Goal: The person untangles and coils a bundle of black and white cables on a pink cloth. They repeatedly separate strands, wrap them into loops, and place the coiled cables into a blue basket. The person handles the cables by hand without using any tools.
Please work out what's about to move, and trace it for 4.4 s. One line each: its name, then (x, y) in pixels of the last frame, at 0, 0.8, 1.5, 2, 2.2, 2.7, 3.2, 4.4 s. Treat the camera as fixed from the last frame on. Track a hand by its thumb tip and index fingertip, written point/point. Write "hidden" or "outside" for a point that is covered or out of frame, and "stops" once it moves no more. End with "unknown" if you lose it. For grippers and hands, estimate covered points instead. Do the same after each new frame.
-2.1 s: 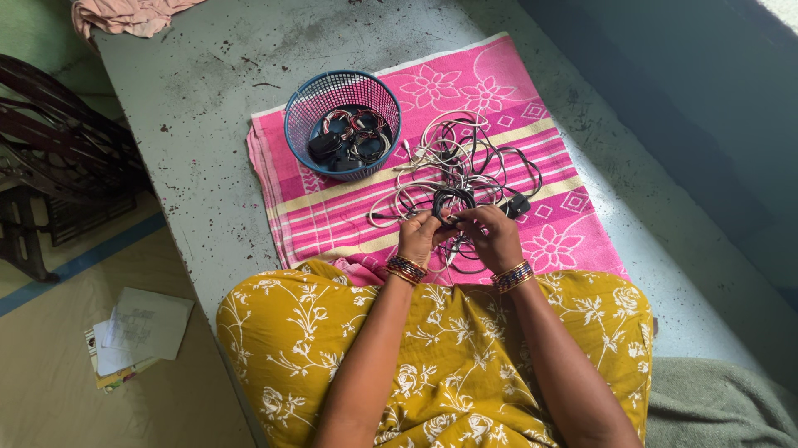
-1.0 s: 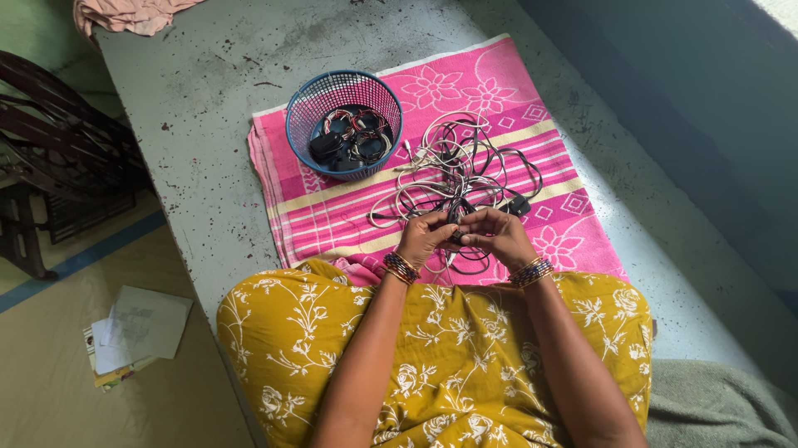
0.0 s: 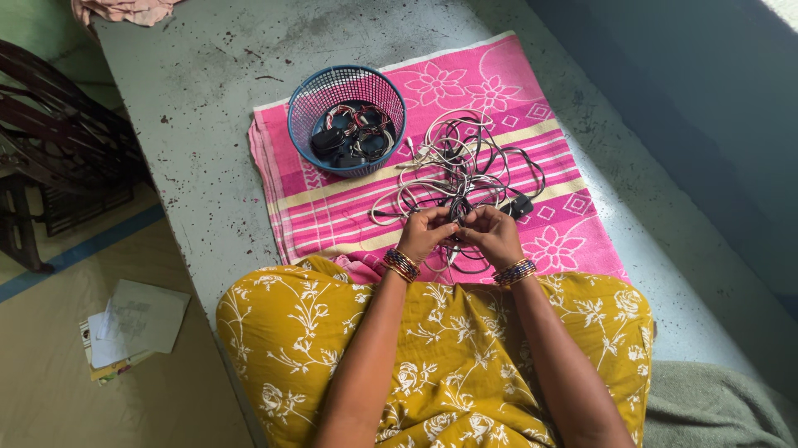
left hand: (452, 226)/(457, 214) (450, 226)/(456, 215) (455, 230)/(459, 217) (446, 219)/(447, 215) (441, 216)/(445, 217) (446, 225)/(445, 214) (442, 217)/(438, 215) (457, 221)/(456, 221)
right hand: (462, 229)/(469, 222) (461, 241)/(463, 219) (459, 234)/(473, 221) (468, 224)/(468, 214) (497, 203)/(496, 195) (469, 220)/(460, 210) (466, 218)/(464, 212) (465, 223)/(463, 217)

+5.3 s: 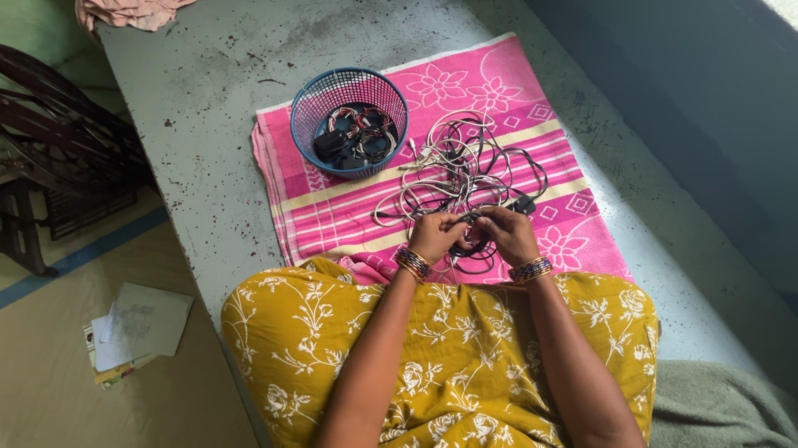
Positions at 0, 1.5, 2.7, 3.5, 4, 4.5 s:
coiled black cable: (469, 234) (364, 128) (384, 119) (384, 119) hidden hidden
blue plastic mesh basket: (349, 121) (351, 118) (382, 121) stops
left hand: (466, 226)/(469, 223) (379, 187)/(367, 189) (383, 185)/(380, 180) (424, 211)/(414, 208) (410, 218)/(408, 207) (393, 206)/(393, 197)
right hand: (478, 217)/(473, 212) (376, 129)/(387, 123) (440, 151)/(450, 141) (488, 231)/(495, 223) (493, 233)/(495, 225) (481, 232)/(481, 230)

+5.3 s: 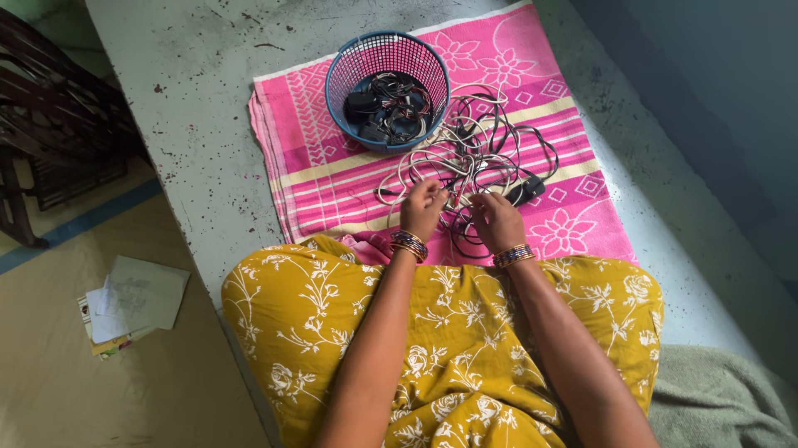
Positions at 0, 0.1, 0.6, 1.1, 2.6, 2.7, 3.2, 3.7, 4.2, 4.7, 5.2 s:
thin white cable: (459, 199) (458, 198) (463, 196) (441, 202) (457, 207) (454, 202) (469, 204) (448, 202) (458, 200) stops
left hand: (445, 191)/(440, 183) (451, 201)/(444, 185) (451, 192)/(453, 185) (416, 185)/(416, 178) (452, 199)/(454, 198) (428, 188)/(430, 190) (474, 215)/(472, 197) (423, 180)/(432, 178) (468, 202)/(469, 198) (440, 187)/(438, 172) (431, 188)/(434, 186)
right hand: (473, 208)/(472, 202) (476, 201)/(476, 196) (477, 202)/(477, 196) (459, 237)/(460, 225) (464, 218)/(469, 211) (471, 211)/(473, 206) (480, 210)/(478, 204) (465, 215)/(465, 214) (460, 218)/(462, 208) (462, 217)/(466, 214) (479, 209)/(479, 212)

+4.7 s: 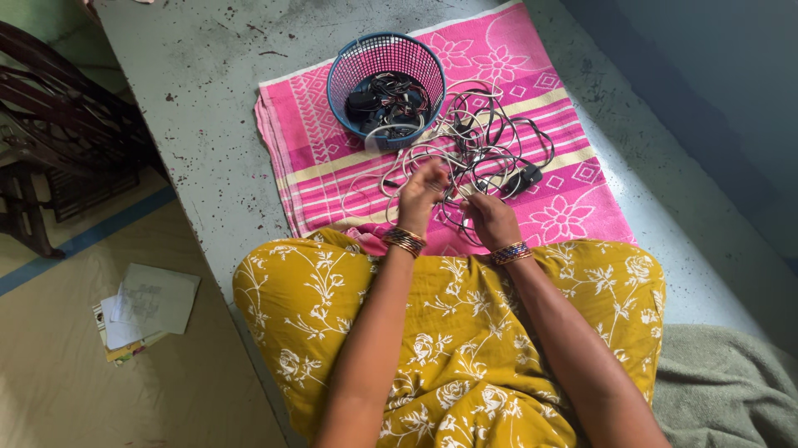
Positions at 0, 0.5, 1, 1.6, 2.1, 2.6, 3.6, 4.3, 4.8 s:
thin white cable: (458, 189) (459, 193) (461, 192) (456, 183) (474, 191) (477, 181) (486, 185) (464, 193) (459, 196)
left hand: (442, 177)/(440, 164) (434, 181)/(437, 179) (449, 186)/(450, 184) (392, 170)/(398, 168) (455, 188)/(468, 165) (443, 173)/(445, 174) (463, 205)/(463, 205) (467, 204)/(459, 194) (450, 193)/(447, 191)
right hand: (464, 207)/(468, 204) (480, 199)/(480, 202) (466, 200)/(470, 188) (507, 184)/(500, 191) (486, 201)/(479, 198) (523, 178)/(523, 180) (520, 172)/(509, 163) (469, 200)/(460, 191) (467, 207)/(457, 201)

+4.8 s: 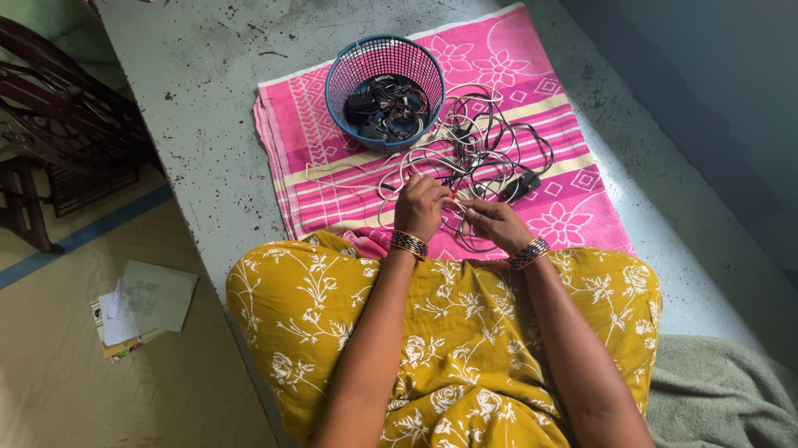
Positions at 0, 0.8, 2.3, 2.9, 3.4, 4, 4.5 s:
thin white cable: (459, 202) (462, 197) (468, 202) (453, 204) (474, 187) (491, 194) (483, 194)
left hand: (449, 198)/(446, 197) (445, 191)/(446, 186) (458, 212)/(458, 213) (437, 196)/(442, 192) (441, 194)/(449, 179) (472, 225)/(478, 222) (481, 217)/(475, 215)
right hand: (467, 212)/(456, 206) (488, 201)/(477, 204) (484, 203)/(481, 186) (466, 214)/(455, 211) (527, 178)/(509, 174) (535, 178)/(524, 172) (496, 187)/(489, 179)

